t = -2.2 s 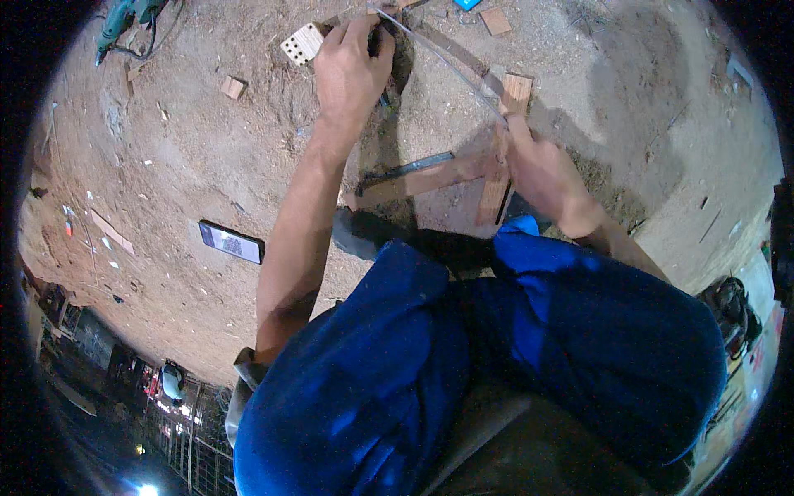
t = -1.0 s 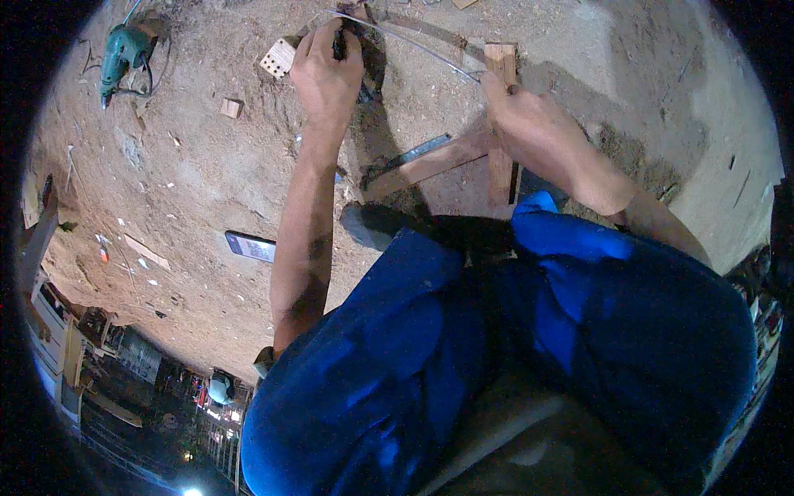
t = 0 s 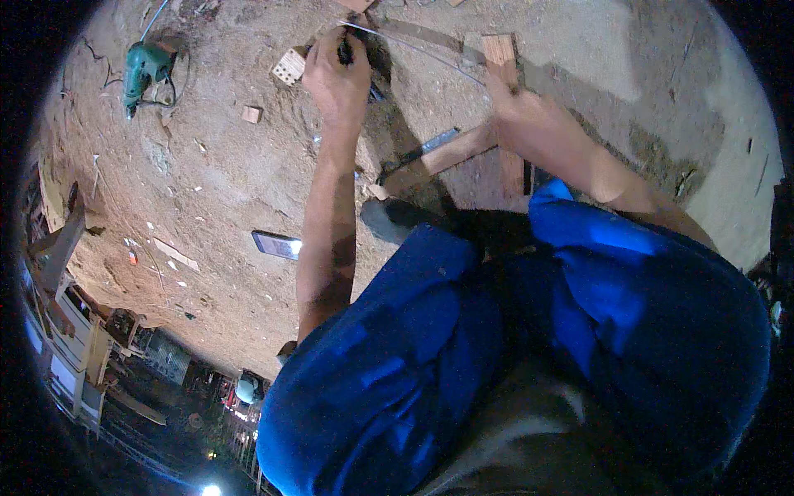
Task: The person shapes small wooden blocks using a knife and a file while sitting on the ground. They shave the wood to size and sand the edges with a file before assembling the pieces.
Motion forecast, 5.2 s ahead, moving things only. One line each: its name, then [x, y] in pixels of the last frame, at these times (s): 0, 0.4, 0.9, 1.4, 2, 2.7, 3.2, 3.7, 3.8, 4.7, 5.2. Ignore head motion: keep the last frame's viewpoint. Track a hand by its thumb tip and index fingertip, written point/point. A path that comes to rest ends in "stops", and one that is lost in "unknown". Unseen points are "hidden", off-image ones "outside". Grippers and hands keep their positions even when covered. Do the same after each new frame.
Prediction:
long knife with wooden handle: [450, 64] [447, 57] [455, 57] [450, 55] [454, 61] [443, 57] [431, 62] [432, 60] [430, 65] [437, 63] [416, 61]
small dark wooden piece: [345, 51] [346, 48] [344, 49] [348, 50] [348, 49] [349, 47] [354, 64] [320, 62] [322, 60] [342, 60] [364, 74]
left hand: [348, 34]/[343, 26] [350, 33]/[346, 27] [351, 39]/[344, 26] [353, 38]/[345, 28] [353, 33]/[348, 26] [361, 39]/[356, 37] [372, 49]/[373, 59] [333, 41]/[330, 46] [332, 43]/[328, 44] [351, 42]/[348, 42] [362, 53]/[366, 55]
right hand: [507, 121]/[492, 81] [501, 108]/[491, 77] [499, 93]/[499, 77] [499, 95]/[501, 90] [504, 111]/[497, 81] [501, 101]/[490, 76] [481, 101]/[476, 78] [471, 96]/[470, 83] [471, 101]/[470, 91] [489, 113]/[486, 90] [476, 99]/[463, 73]

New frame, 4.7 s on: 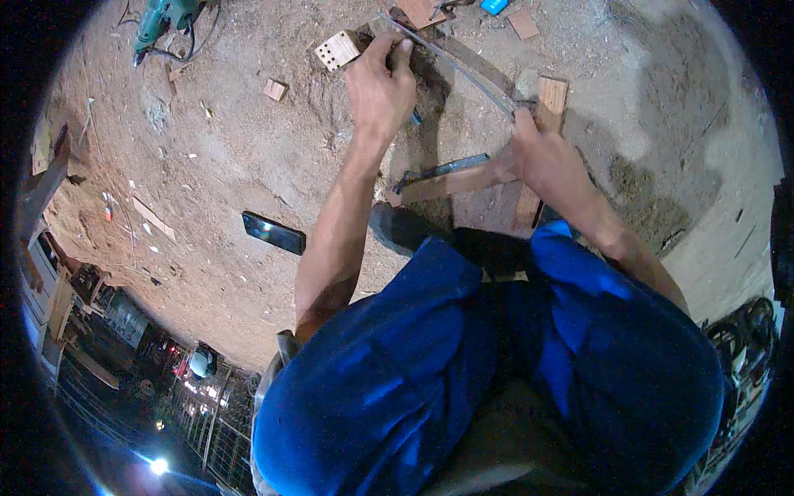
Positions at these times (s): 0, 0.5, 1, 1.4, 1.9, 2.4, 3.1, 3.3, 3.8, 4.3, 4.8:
long knife with wooden handle: [481, 87] [469, 81] [499, 82] [496, 83] [489, 90] [489, 89] [496, 92] [489, 86] [485, 86] [632, 110] [665, 118]
small dark wooden piece: [391, 58] [411, 80] [371, 54] [368, 46] [396, 55] [401, 52] [397, 46] [394, 46] [349, 43] [343, 106] [314, 115]
left hand: [406, 44]/[401, 41] [417, 59]/[417, 61] [386, 38]/[382, 38] [382, 25]/[376, 22] [403, 40]/[394, 38] [406, 41]/[398, 36] [408, 33]/[403, 28] [408, 35]/[400, 32] [367, 24]/[372, 29] [361, 89]/[360, 80] [328, 100]/[323, 84]
right hand: [519, 148]/[521, 124] [511, 132]/[506, 104] [515, 125]/[515, 120] [515, 128]/[519, 120] [519, 141]/[523, 135] [525, 145]/[527, 133] [530, 154]/[530, 128] [520, 136]/[521, 113] [513, 131]/[515, 112] [621, 132]/[626, 116] [573, 154]/[589, 135]

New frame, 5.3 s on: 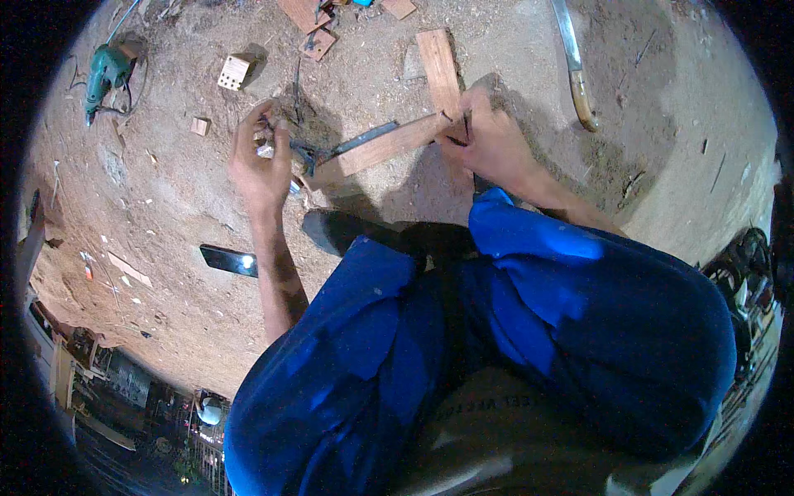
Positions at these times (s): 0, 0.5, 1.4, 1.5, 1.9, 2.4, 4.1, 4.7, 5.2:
T-shaped wooden frame: [423, 128] [414, 115] [415, 50] [420, 56] [442, 27] outside [482, 1] [474, 2] [461, 11]
wooden propeller on an axle: [313, 11] [313, 11] [313, 11] [313, 11] [313, 11] [313, 11] [229, 26] [248, 14] [239, 34]
small dark wooden piece: [264, 129] [381, 137] [358, 106] [360, 116] [327, 126] hidden hidden hidden hidden
left hand: [283, 122]/[267, 103] [387, 153]/[374, 113] [374, 116]/[356, 73] [377, 129]/[360, 81] [359, 128]/[350, 107] [368, 121]/[345, 86] [190, 23]/[194, 23] [199, 36]/[192, 30] [205, 60]/[200, 52]
right hand: [441, 141]/[464, 106] [443, 138]/[457, 89] [487, 30]/outside [502, 20]/outside outside [457, 81]/[453, 61] [498, 80]/[500, 88] [495, 85]/[489, 89] [484, 91]/[477, 93]

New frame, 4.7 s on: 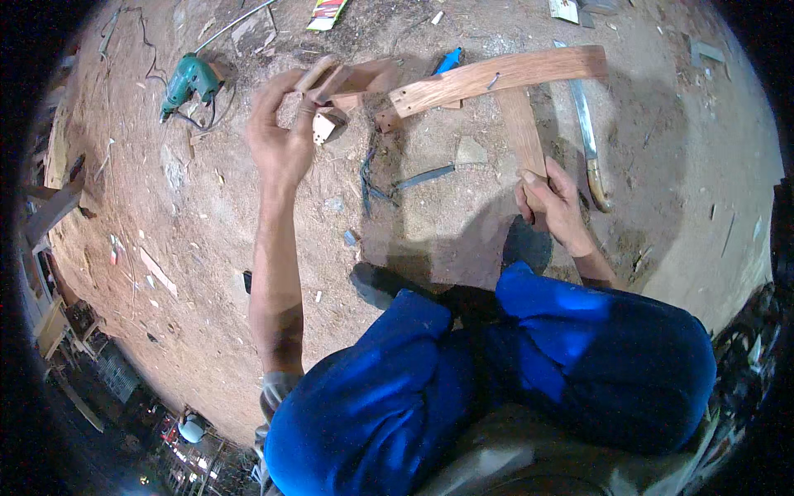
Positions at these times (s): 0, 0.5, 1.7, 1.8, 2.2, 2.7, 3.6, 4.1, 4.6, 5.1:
T-shaped wooden frame: [516, 105] [507, 113] [504, 113] [507, 113] [502, 115] [495, 114] stops
wooden propeller on an axle: [350, 84] [341, 100] [347, 149] [356, 149] [353, 161] [358, 155] [358, 157] [417, 167] [459, 175] [475, 182]
left hand: [308, 89]/[303, 81] [311, 111]/[307, 104] [330, 138]/[327, 118] [356, 148]/[330, 122] [373, 181]/[325, 150] [358, 172]/[347, 153] [358, 182]/[356, 175] [423, 180]/[418, 176] [430, 198]/[444, 162] [446, 202]/[441, 186]
right hand: [527, 174]/[522, 177] [518, 179]/[513, 180] [517, 180]/[510, 177] [518, 180]/[512, 179] [516, 182]/[512, 182] [512, 181]/[507, 181] [508, 186]/[511, 171] [443, 206]/[439, 159] [468, 202]/[462, 165] [494, 211]/[489, 174]

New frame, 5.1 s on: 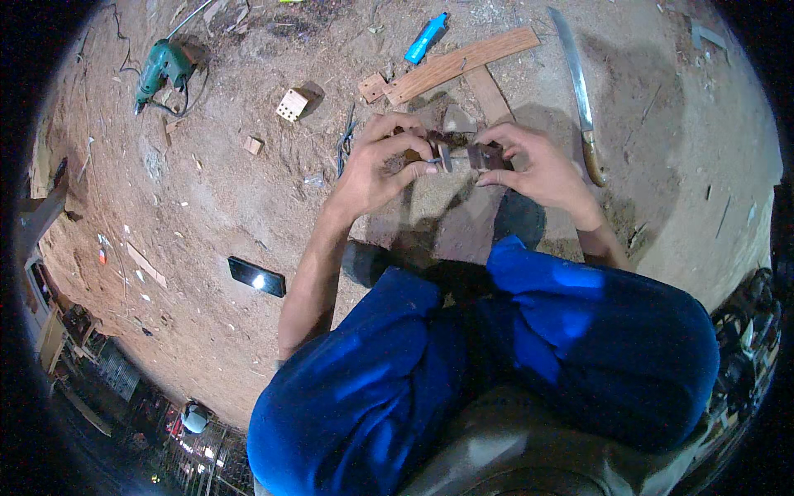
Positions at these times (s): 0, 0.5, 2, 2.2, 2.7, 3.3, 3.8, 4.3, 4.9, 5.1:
wooden propeller on an axle: [463, 153] [459, 159] [525, 77] [516, 159] [419, 109] [354, 84] [358, 119] [401, 170] [432, 166] [430, 159]
left hand: [432, 174]/[427, 158] [433, 177]/[434, 167] [389, 145]/[374, 125] [385, 144]/[370, 129] [341, 152]/[349, 134] [295, 161]/[290, 153] [290, 186]/[280, 174] [391, 188]/[374, 162] [422, 174]/[418, 163] [409, 176]/[406, 168]
right hand: [484, 184]/[478, 144] [453, 183]/[450, 154] [547, 126]/[594, 120] [533, 134]/[575, 123] [446, 129]/[456, 114] [379, 83]/[382, 59] [376, 98]/[388, 72] [436, 161]/[457, 147] [442, 168]/[462, 158] [501, 142]/[524, 118]

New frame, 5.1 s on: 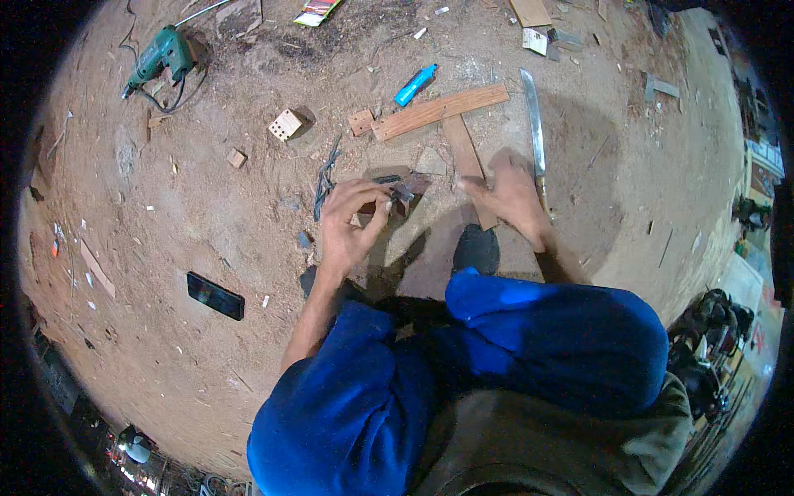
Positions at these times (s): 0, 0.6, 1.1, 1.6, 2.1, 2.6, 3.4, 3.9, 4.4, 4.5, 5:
T-shaped wooden frame: [457, 130] [530, 84] [465, 103] [548, 73] [472, 109] [539, 79] [453, 131] [551, 77] [564, 83] [487, 145] [458, 161]
wooden propeller on an axle: [403, 193] [395, 200] [391, 205] [393, 201] [384, 208] [394, 201] [351, 187] [355, 189] [349, 187] [349, 196] [322, 213]
left hand: [383, 207]/[381, 200] [372, 212]/[370, 205] [368, 216]/[366, 208] [365, 213]/[363, 206] [364, 216]/[363, 209] [368, 217]/[366, 208] [339, 205]/[334, 198] [343, 205]/[337, 197] [345, 216]/[337, 204] [343, 216]/[336, 206] [333, 216]/[325, 213]
right hand: [463, 183]/[484, 163] [499, 168]/[498, 169] [511, 154]/[510, 161] [524, 146]/[519, 151] [537, 152]/[530, 158] [523, 166]/[517, 165] [503, 184]/[500, 192] [549, 199]/[542, 186] [553, 196]/[543, 186] [534, 210]/[526, 195] [516, 202]/[512, 195]

